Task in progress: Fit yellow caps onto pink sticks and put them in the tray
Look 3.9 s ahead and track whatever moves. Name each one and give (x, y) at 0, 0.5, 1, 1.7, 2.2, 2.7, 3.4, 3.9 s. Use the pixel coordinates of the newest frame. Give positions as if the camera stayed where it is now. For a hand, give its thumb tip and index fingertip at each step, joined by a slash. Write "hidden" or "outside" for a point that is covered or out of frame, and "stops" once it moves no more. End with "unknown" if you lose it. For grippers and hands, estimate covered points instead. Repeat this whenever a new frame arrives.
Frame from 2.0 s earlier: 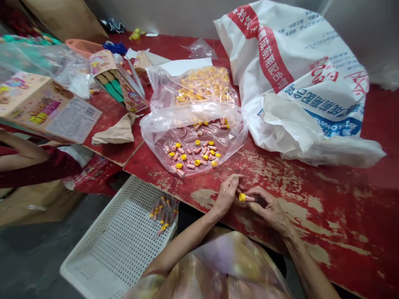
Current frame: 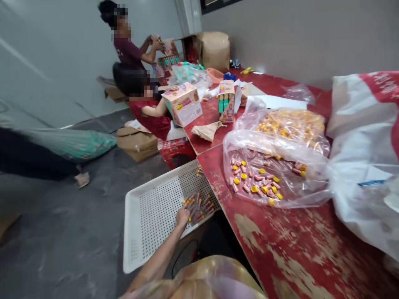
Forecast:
pink stick with yellow cap: hidden hidden hidden (319, 241) (317, 277) (280, 246) (241, 213) hidden
clear plastic tube: hidden hidden hidden (328, 265) hidden hidden (251, 222) hidden
left hand: (189, 207)/(191, 204) (256, 163)/(260, 163) (269, 156)/(272, 154) (323, 247)/(314, 238) (316, 279)/(310, 285) (292, 225)/(298, 221) (246, 217)/(242, 209) (200, 198)/(201, 197)

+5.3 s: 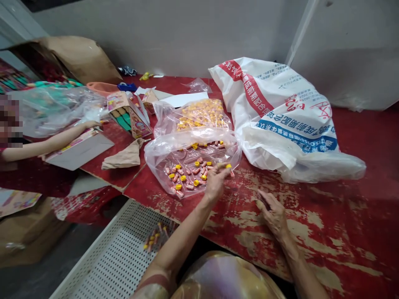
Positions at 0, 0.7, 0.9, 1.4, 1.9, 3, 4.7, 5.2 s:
pink stick with yellow cap: (230, 169) (247, 198) (248, 207) (248, 207) (248, 206) hidden hidden hidden
clear plastic tube: (264, 202) (255, 205) (255, 206) (256, 207) (256, 209) hidden hidden hidden
left hand: (232, 167)/(231, 164) (243, 200)/(249, 195) (244, 212)/(254, 214) (225, 194)/(232, 189) (231, 204)/(233, 193) (217, 208)/(220, 201) (159, 202)/(161, 198) (209, 147)/(210, 146)
right hand: (259, 200)/(258, 190) (248, 203)/(250, 200) (252, 210)/(254, 208) (252, 209)/(249, 213) (253, 198)/(253, 205) (270, 218)/(263, 214) (304, 158)/(300, 160) (292, 199)/(297, 196)

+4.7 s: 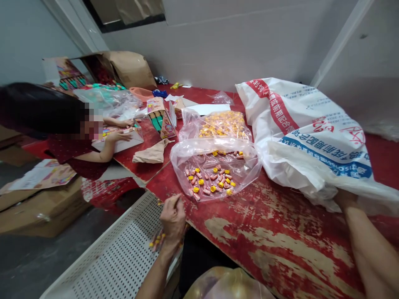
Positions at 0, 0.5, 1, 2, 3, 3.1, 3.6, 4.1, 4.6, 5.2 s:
pink stick with yellow cap: hidden hidden hidden (278, 231) (230, 226) (201, 221) hidden hidden hidden hidden
clear plastic tube: hidden (320, 222) (313, 232) hidden (240, 231) (213, 222) hidden hidden hidden hidden
left hand: (181, 200)/(183, 196) (229, 156)/(229, 155) (225, 159)/(227, 157) (266, 228)/(272, 231) (227, 225)/(229, 220) (199, 225)/(199, 221) (170, 230)/(171, 227) (252, 229)/(253, 226) (250, 224)/(254, 226) (212, 178)/(212, 181)
right hand: (329, 181)/(324, 183) (316, 223)/(321, 222) (304, 227)/(303, 220) (279, 231)/(282, 233) (256, 236)/(257, 221) (270, 221)/(262, 212) (301, 213)/(275, 200) (304, 229)/(273, 204) (292, 226)/(267, 207) (294, 228)/(270, 218)

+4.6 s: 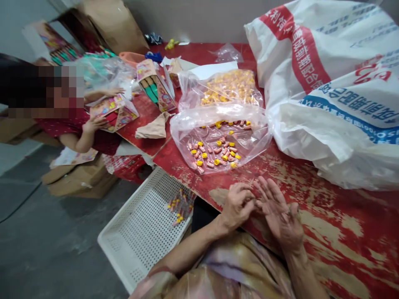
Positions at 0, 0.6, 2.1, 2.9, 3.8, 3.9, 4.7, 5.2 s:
left hand: (251, 196)/(254, 198) (213, 151)/(213, 154) (211, 149)/(214, 150) (209, 153)/(214, 151) (212, 152)/(213, 154) (211, 153)/(214, 154) (214, 155)/(214, 157) (210, 155)/(215, 155)
right hand: (298, 201)/(271, 181) (300, 202)/(274, 191) (290, 204)/(270, 194) (289, 205)/(270, 194) (285, 204)/(269, 194) (285, 205)/(269, 195) (283, 204)/(268, 194) (278, 205)/(264, 195)

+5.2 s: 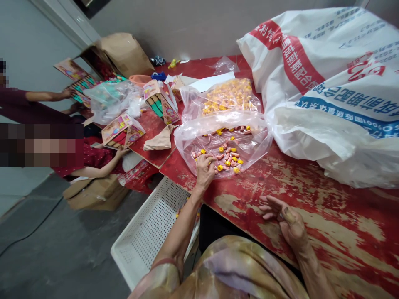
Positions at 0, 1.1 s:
left hand: (213, 161)/(218, 161) (213, 180)/(220, 176)
right hand: (283, 208)/(269, 198) (268, 205)/(260, 197)

